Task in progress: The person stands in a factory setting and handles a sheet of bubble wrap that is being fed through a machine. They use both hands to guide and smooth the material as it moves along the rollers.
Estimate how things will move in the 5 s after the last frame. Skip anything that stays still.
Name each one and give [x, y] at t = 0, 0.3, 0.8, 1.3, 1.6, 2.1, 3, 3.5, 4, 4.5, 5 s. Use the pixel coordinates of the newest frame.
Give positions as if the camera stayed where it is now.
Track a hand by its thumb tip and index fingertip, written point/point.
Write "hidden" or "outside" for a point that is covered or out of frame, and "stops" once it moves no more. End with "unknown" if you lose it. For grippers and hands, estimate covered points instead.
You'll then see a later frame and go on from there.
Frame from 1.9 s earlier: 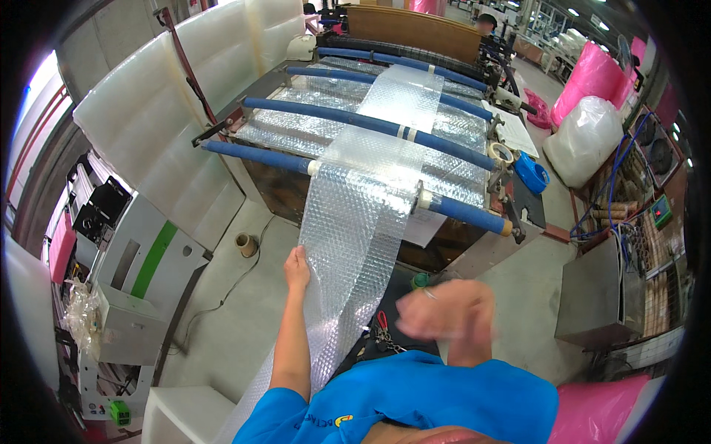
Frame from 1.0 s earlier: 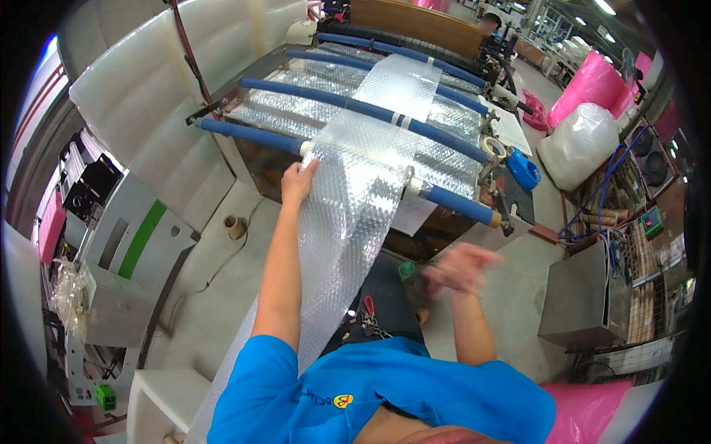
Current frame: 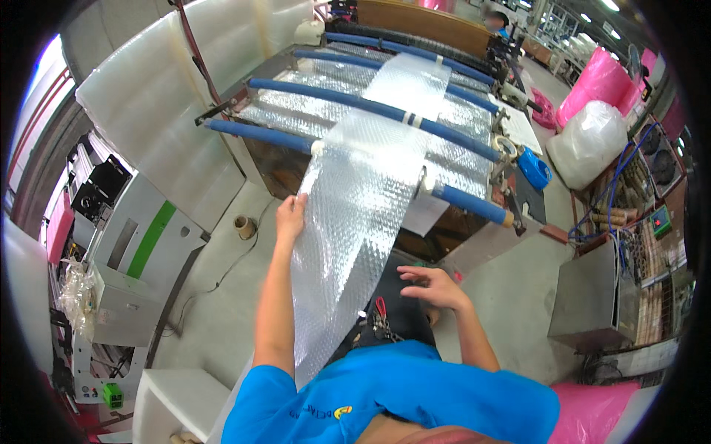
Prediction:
left hand: [306, 194]/[303, 208] [306, 207]/[296, 212] [283, 241]/[279, 248] [304, 244]/[298, 247] [313, 212]/[305, 216] [319, 202]/[307, 205] [301, 232]/[301, 241] [295, 234]/[297, 235] [297, 234]/[298, 235] [303, 219]/[305, 226] [320, 178]/[314, 191]
right hand: [416, 282]/[403, 276] [404, 270]/[409, 259] [358, 268]/[354, 276] [366, 264]/[366, 275] [378, 232]/[377, 244] [372, 233]/[370, 242] [365, 261]/[364, 268] [363, 266]/[365, 277] [366, 261]/[368, 269] [372, 248]/[374, 259] [385, 205]/[385, 218]

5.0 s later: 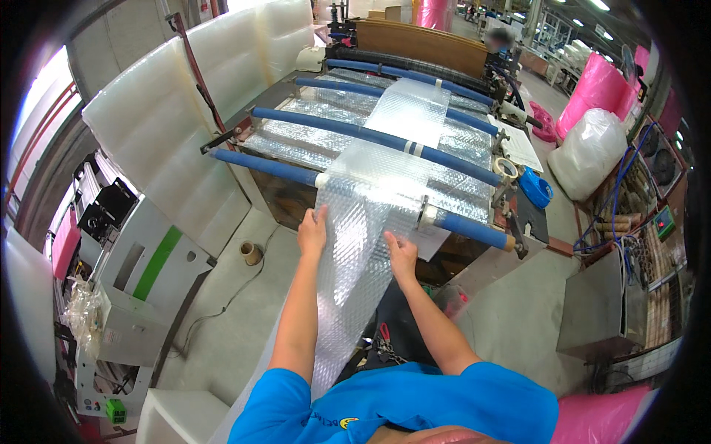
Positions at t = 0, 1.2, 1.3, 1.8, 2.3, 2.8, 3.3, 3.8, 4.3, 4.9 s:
left hand: [323, 209]/[317, 221] [212, 252]/[216, 262] [201, 282]/[205, 285] [283, 278]/[280, 289] [318, 255]/[313, 260] [328, 211]/[318, 220] [293, 255]/[291, 259] [315, 252]/[312, 259] stops
right hand: [387, 234]/[387, 247] [377, 267]/[378, 277] [377, 267]/[377, 276] [373, 265]/[373, 274] [375, 275]/[375, 283] [389, 235]/[387, 250] [359, 298]/[358, 305] [372, 281]/[373, 285] stops

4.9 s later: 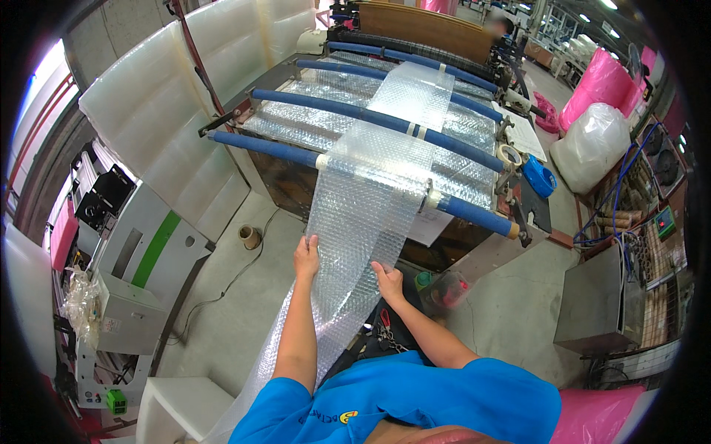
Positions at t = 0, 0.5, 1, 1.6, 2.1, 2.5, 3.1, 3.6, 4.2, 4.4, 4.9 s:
long strip of clear bubble wrap: [360, 225] [360, 224] [359, 226] [350, 231] [360, 225] [354, 228] [357, 227] [360, 226] [359, 225] [360, 230] [341, 215]
left hand: [315, 236]/[312, 244] [316, 233]/[314, 240] [332, 193]/[314, 192] [289, 231]/[286, 237] [311, 238]/[303, 240] [312, 239]/[304, 241] [314, 239]/[306, 243] [319, 222]/[312, 226] [328, 225]/[308, 220] [315, 242]/[298, 239] [304, 241]/[297, 234]
right hand: [374, 264]/[376, 270] [377, 260]/[379, 270] [382, 228]/[383, 237] [367, 282]/[362, 301] [371, 273]/[373, 286] [371, 273]/[370, 278] [372, 272]/[372, 282] [380, 255]/[380, 268] [376, 254]/[377, 265] [368, 285]/[366, 289] [359, 280]/[358, 281]

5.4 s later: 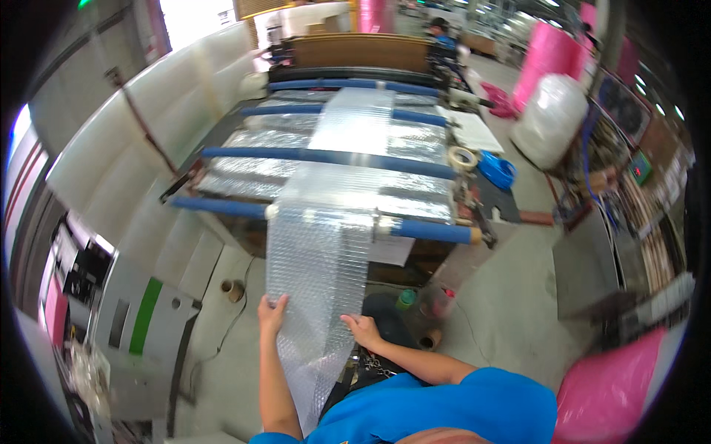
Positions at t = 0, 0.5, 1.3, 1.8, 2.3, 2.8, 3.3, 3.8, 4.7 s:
left hand: [285, 298]/[274, 303] [285, 294]/[279, 299] [286, 256]/[278, 260] [294, 246]/[277, 248] [271, 284]/[264, 289] [288, 277]/[280, 285] [282, 281]/[278, 288] [289, 284]/[280, 289] [294, 255]/[277, 258]
right hand: [343, 317]/[346, 322] [344, 314]/[347, 317] [347, 277]/[354, 290] [344, 269]/[348, 276] [338, 313]/[344, 326] [347, 294]/[351, 303] [344, 302]/[346, 310] [344, 302]/[348, 312] [346, 262]/[346, 271]

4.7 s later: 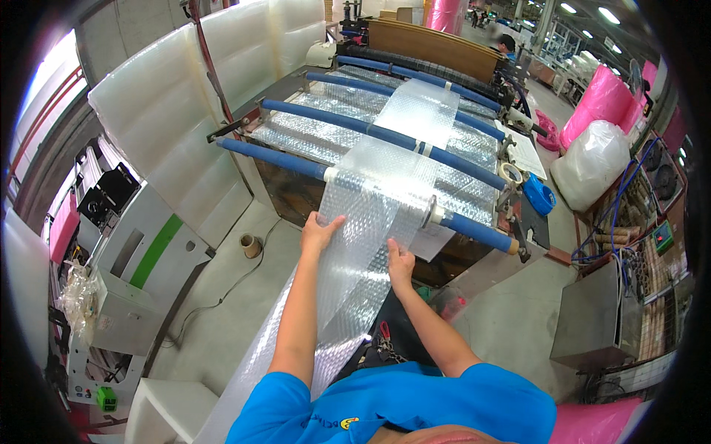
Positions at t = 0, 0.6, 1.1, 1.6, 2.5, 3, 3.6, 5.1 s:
left hand: [343, 222]/[322, 220] [313, 243]/[304, 249] [307, 241]/[304, 254] [316, 240]/[313, 251] [323, 219]/[320, 229] [331, 233]/[313, 235] [302, 246]/[296, 254] [324, 246]/[312, 253]
right hand: [390, 242]/[387, 251] [373, 276]/[372, 288] [375, 280]/[372, 289] [379, 273]/[376, 279] [388, 253]/[387, 265] [381, 261]/[380, 269] [372, 284]/[370, 294] [376, 276]/[377, 284]

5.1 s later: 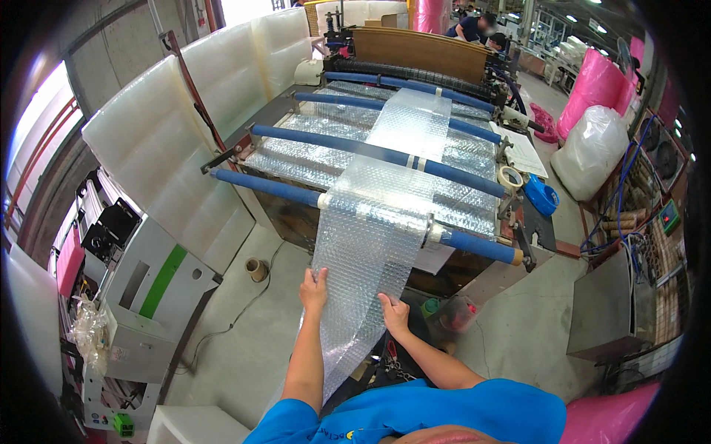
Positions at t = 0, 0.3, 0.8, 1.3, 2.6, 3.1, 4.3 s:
left hand: [326, 270]/[315, 278] [327, 261]/[318, 269] [337, 242]/[317, 244] [302, 265]/[298, 275] [330, 266]/[315, 273] [330, 270]/[314, 278] [305, 262]/[302, 274]
right hand: [381, 296]/[383, 304] [384, 287]/[386, 299] [385, 276]/[386, 281] [374, 309]/[372, 321] [380, 300]/[381, 305] [379, 306]/[380, 314] [370, 319]/[366, 330]

